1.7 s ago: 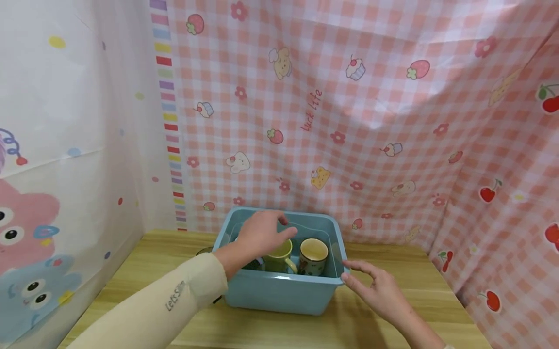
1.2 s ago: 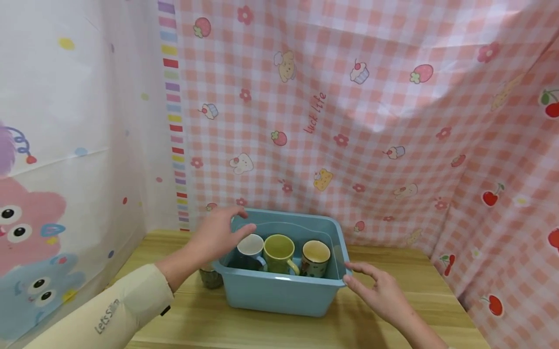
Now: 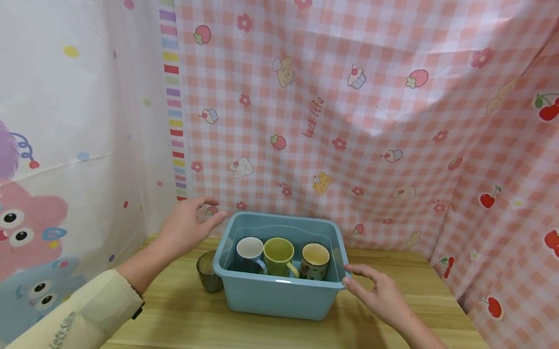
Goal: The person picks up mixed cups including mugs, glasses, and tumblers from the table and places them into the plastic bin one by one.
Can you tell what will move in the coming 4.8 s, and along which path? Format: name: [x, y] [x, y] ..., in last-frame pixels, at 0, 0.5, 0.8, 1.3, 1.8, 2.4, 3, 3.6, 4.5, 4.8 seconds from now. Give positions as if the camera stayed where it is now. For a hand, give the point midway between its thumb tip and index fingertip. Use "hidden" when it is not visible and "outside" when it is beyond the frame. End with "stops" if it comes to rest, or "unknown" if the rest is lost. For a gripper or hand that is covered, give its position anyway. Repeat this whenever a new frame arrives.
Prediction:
left hand: [224, 208] [218, 213] [215, 214] [210, 227] [204, 243] [207, 255] [214, 259] [217, 262] stops

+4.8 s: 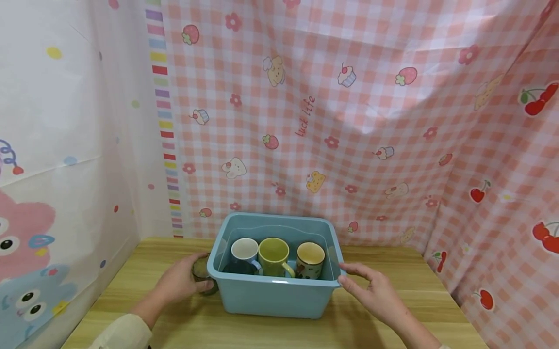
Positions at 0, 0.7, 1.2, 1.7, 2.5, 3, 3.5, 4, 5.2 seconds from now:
smoky gray glass tumbler: [204, 273] [205, 274] [204, 273] [199, 269] [186, 252] [184, 242] [184, 235] [189, 228] [201, 219]
left hand: [214, 265] [215, 264] [213, 261] [208, 254] [194, 239] [191, 229] [191, 223] [195, 217] [207, 208]

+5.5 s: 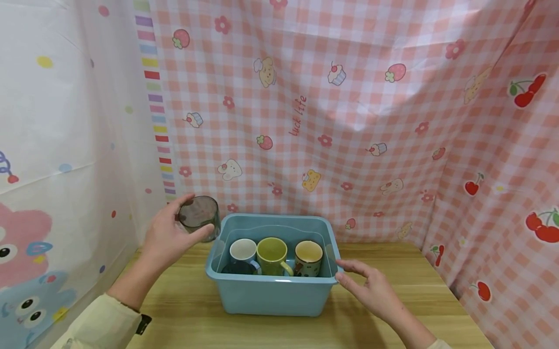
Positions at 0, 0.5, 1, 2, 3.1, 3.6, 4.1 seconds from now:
smoky gray glass tumbler: [200, 219] [210, 217] [221, 218] [236, 223] [249, 227] [258, 230] [268, 234]
left hand: [206, 208] [215, 207] [226, 207] [241, 212] [253, 216] [262, 219] [272, 223]

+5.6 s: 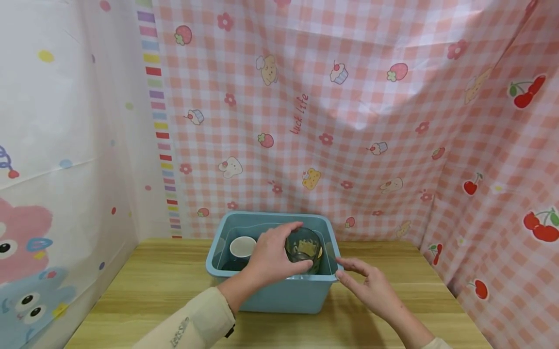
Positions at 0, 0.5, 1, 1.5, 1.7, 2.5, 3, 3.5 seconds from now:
smoky gray glass tumbler: [304, 249] [311, 252] [315, 256] [318, 259] [317, 261] [317, 265] stops
left hand: [305, 239] [314, 244] [317, 247] [318, 249] [318, 253] [314, 261] stops

